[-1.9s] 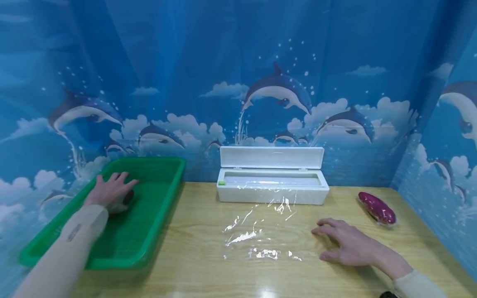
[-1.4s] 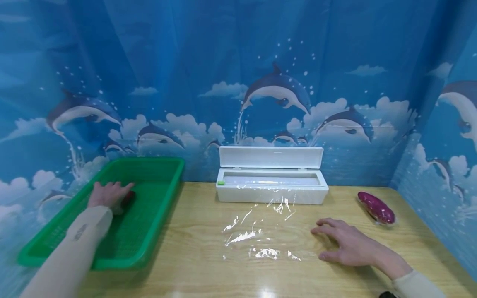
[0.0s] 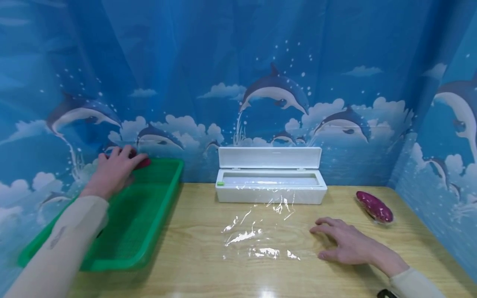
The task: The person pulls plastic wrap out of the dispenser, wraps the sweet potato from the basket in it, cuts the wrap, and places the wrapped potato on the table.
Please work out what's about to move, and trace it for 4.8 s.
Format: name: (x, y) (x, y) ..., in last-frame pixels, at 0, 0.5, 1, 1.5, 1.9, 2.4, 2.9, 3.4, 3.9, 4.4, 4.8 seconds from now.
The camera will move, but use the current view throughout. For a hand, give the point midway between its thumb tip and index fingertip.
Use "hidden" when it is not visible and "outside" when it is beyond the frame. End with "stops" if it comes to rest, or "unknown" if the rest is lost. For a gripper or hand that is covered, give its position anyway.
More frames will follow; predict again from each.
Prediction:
purple sweet potato: (134, 161) (146, 157) (165, 160) (189, 163) (207, 173) (227, 184) (248, 197) (264, 207) (271, 218) (271, 222) (269, 222)
left hand: (142, 166) (153, 164) (169, 165) (194, 174) (211, 181) (232, 191) (252, 202) (268, 212) (276, 220) (277, 225) (264, 230)
right hand: (313, 244) (313, 244) (312, 244) (312, 244) (312, 245) (312, 245) (312, 245) (312, 245) (312, 245) (312, 243) (322, 258)

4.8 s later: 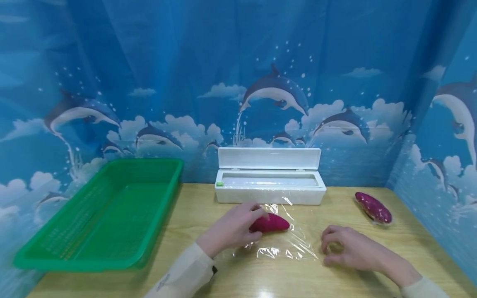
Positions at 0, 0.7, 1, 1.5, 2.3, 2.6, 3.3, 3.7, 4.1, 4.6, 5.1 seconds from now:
purple sweet potato: (269, 223) (267, 221) (267, 221) (267, 221) (267, 221) (267, 221) (267, 221) (267, 221) (268, 217) (268, 213) (268, 209)
clear plastic wrap sheet: (272, 234) (273, 232) (273, 230) (273, 226) (272, 224) (271, 218) (271, 214) (275, 214) (279, 213) (273, 211) (269, 207)
left hand: (263, 231) (224, 256) (224, 253) (222, 259) (219, 240) (221, 220) (223, 211) (241, 210) (259, 221) (261, 216) (258, 210)
right hand: (322, 259) (324, 258) (325, 251) (323, 238) (324, 234) (321, 224) (314, 216) (314, 218) (320, 212) (282, 217) (273, 212)

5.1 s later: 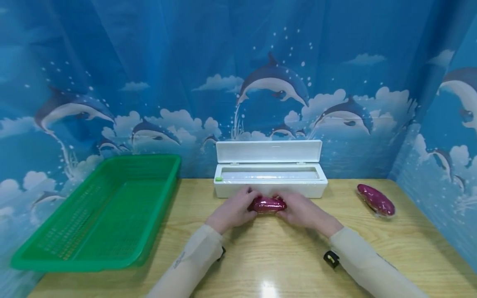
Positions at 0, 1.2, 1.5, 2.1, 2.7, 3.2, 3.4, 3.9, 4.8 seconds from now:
clear plastic wrap sheet: (268, 204) (266, 205) (265, 207) (250, 209) stops
left hand: (258, 205) (255, 204) (247, 196) (223, 180) stops
right hand: (273, 207) (276, 207) (278, 207) (255, 183) (224, 178) (219, 180) (218, 181) (220, 181) (222, 182)

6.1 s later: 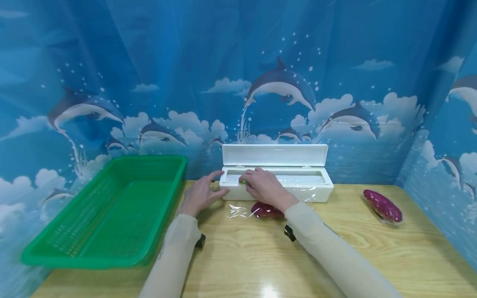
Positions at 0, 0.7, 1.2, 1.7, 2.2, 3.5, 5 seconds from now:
small green slide cutter: (243, 181) (270, 183) (280, 183) (296, 184) (302, 184) (306, 184) (322, 184)
right hand: (242, 185) (268, 186) (276, 186) (292, 186) (301, 186) (303, 186) (320, 188)

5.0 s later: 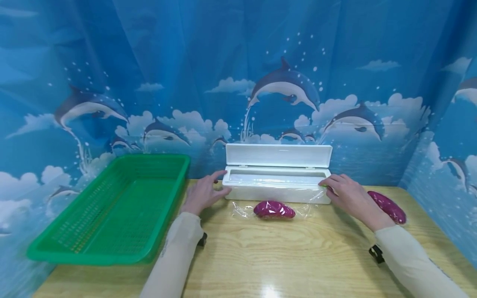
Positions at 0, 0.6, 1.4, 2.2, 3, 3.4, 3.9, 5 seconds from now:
left hand: (228, 180) (228, 180) (228, 180) (232, 186) (232, 204) (258, 207) (270, 208) (259, 214)
right hand: (323, 188) (325, 189) (329, 190) (314, 198) (328, 217) (304, 198) (288, 206) (295, 213)

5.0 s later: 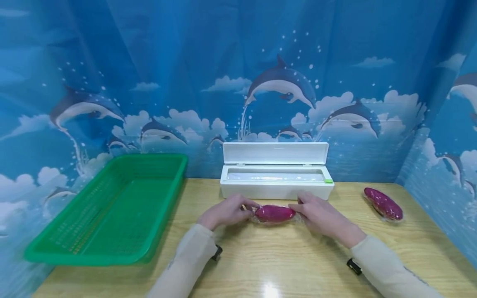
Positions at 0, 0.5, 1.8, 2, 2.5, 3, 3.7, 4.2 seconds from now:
left hand: (257, 213) (256, 213) (255, 194) (260, 200) (264, 199) (265, 205) (263, 215) (263, 215)
right hand: (292, 211) (282, 218) (283, 223) (281, 222) (283, 214) (281, 211) (280, 218) (281, 216)

